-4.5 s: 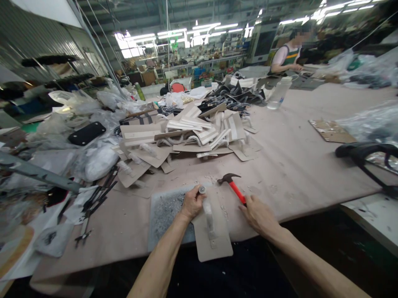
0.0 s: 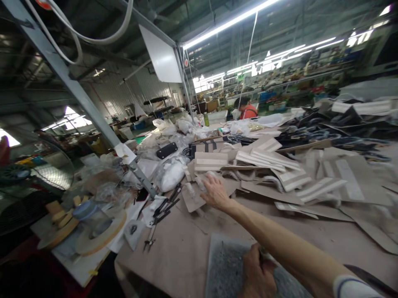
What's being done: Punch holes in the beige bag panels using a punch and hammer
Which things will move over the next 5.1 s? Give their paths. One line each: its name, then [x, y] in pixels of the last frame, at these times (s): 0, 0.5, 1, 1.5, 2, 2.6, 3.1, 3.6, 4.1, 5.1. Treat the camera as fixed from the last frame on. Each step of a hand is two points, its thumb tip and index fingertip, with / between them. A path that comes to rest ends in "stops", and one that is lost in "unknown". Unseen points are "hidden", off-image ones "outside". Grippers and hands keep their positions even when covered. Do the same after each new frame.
red and black claw hammer: [367, 277] [367, 277] [367, 277] [367, 277] [367, 277] [367, 277] [367, 277] [367, 277] outside outside
metal hole punch: hidden hidden [264, 251] [259, 249] [255, 247] [273, 250] [282, 253] [291, 258] [292, 263] [290, 260]
beige bag panel with handle: [218, 182] [207, 194] [231, 209] [290, 263] outside outside outside outside stops
beige bag panel with handle: [194, 197] [198, 211] [222, 220] [248, 233] stops
right hand: [201, 195]/[201, 181] [200, 209]/[199, 206] [235, 231]/[230, 212] [296, 292]/[293, 278] outside outside outside outside outside outside

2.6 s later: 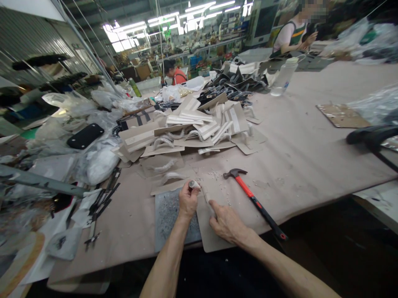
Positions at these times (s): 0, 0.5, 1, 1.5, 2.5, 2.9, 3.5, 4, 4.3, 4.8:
red and black claw hammer: [253, 199] [253, 199] [253, 199] [250, 198] [243, 195] [253, 201] stops
metal hole punch: [193, 185] [198, 183] [203, 183] [204, 186] [204, 185] [203, 185] [181, 175] [202, 182] stops
beige bag panel with handle: [213, 217] [214, 218] [217, 218] [217, 218] [217, 218] [218, 220] [217, 211] [220, 224] stops
left hand: [199, 187]/[197, 184] [203, 184]/[202, 181] [205, 188]/[207, 184] [205, 190]/[207, 185] [204, 190]/[207, 185] [206, 190]/[207, 184] [189, 175]/[185, 173] [208, 185]/[206, 182] stops
right hand: [214, 218]/[210, 206] [214, 216]/[211, 206] [233, 200]/[236, 188] [244, 197]/[246, 201] [242, 199]/[246, 202] [225, 209]/[211, 201] [223, 200]/[219, 190] [209, 200]/[209, 195] [208, 207]/[211, 200] [210, 205]/[211, 204]

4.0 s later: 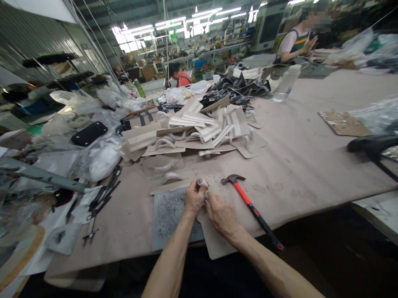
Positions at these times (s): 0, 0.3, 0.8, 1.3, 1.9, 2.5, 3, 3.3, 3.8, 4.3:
red and black claw hammer: [250, 205] [250, 205] [250, 205] [250, 205] [249, 203] [250, 184] [270, 170] [246, 200] [256, 207] [256, 207]
metal hole punch: [201, 183] [199, 183] [202, 185] [201, 185] [206, 189] [206, 188] [206, 190] [206, 189] [205, 188] [181, 184]
beige bag panel with handle: [217, 225] [217, 225] [217, 226] [218, 225] [218, 224] [218, 224] [218, 224] [218, 224] [218, 225] [213, 194]
left hand: [207, 186]/[205, 183] [206, 186]/[204, 184] [208, 188]/[206, 185] [207, 188]/[205, 184] [209, 194]/[210, 192] [208, 194]/[210, 192] [208, 194]/[210, 193] [208, 194]/[210, 194] [209, 192]/[208, 191] [189, 185]/[185, 181]
right hand: [207, 201]/[208, 196] [206, 207]/[209, 202] [208, 206]/[210, 205] [209, 207]/[210, 205] [241, 201]/[243, 194] [243, 192]/[247, 199] [243, 191]/[249, 199] [245, 204]/[249, 209] [219, 213]/[208, 208] [225, 194]/[219, 184]

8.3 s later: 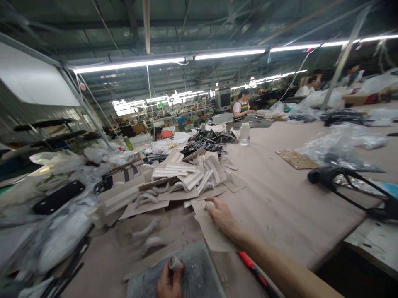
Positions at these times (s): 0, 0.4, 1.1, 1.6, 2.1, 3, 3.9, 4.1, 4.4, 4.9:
red and black claw hammer: [254, 270] [254, 270] [254, 270] [254, 270] [254, 270] [254, 270] [223, 260] [226, 211] [228, 264] [251, 264]
metal hole punch: hidden [169, 265] [186, 250] [185, 249] [186, 249] [190, 250] [194, 254] [193, 252] [194, 256] [193, 252]
beige bag panel with handle: [215, 223] outside outside outside stops
right hand: [209, 205]/[206, 198] [201, 294]/[197, 269] [198, 287]/[200, 280] [198, 291]/[198, 274] [198, 291]/[202, 292] [215, 280]/[215, 262] [226, 261]/[233, 267] [227, 232]/[234, 237] [228, 271]/[235, 277] [225, 272]/[215, 256]

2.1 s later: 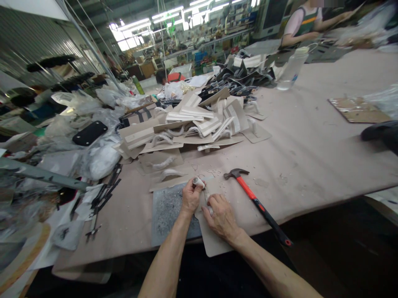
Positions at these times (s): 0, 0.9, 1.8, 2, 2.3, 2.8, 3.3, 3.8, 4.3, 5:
red and black claw hammer: [255, 200] [255, 200] [233, 191] [253, 147] [235, 195] [256, 198] [256, 198] [256, 198] [256, 198] [251, 201]
metal hole punch: [197, 181] [200, 183] [204, 186] [203, 184] [204, 187] [203, 184] [190, 172] [196, 180] [195, 183] [203, 185]
beige bag panel with handle: [215, 221] [217, 221] [217, 221] [217, 221] [217, 221] [217, 221] [208, 216] [217, 222] stops
left hand: [203, 184]/[201, 182] [205, 187]/[205, 184] [205, 190]/[208, 187] [206, 189]/[208, 188] [205, 190]/[208, 186] [206, 189]/[208, 186] [197, 175]/[194, 173] [202, 184]/[200, 181] [201, 185]/[200, 182] [205, 190]/[206, 187]
right hand: [205, 207]/[208, 208] [220, 203]/[222, 192] [235, 192]/[241, 197] [248, 168]/[254, 174] [234, 199]/[239, 203] [230, 200]/[223, 189] [214, 209]/[212, 208] [206, 203]/[210, 200] [212, 204]/[214, 193] [242, 195]/[243, 198]

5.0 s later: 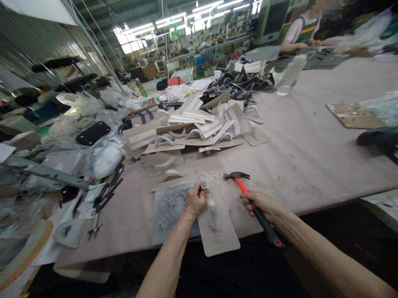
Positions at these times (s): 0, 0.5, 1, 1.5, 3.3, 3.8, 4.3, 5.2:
red and black claw hammer: [251, 201] [232, 187] [234, 190] [249, 195] stops
metal hole punch: [204, 185] [203, 187] [202, 185] [203, 185] hidden hidden [170, 201] [197, 181]
beige bag panel with handle: [164, 161] [164, 161] [164, 161] [164, 161] [164, 161] [179, 178] [204, 207] [215, 218]
right hand: [241, 195]/[243, 198] [233, 190]/[238, 194] [233, 197]/[237, 200] [220, 202]/[219, 191] unknown

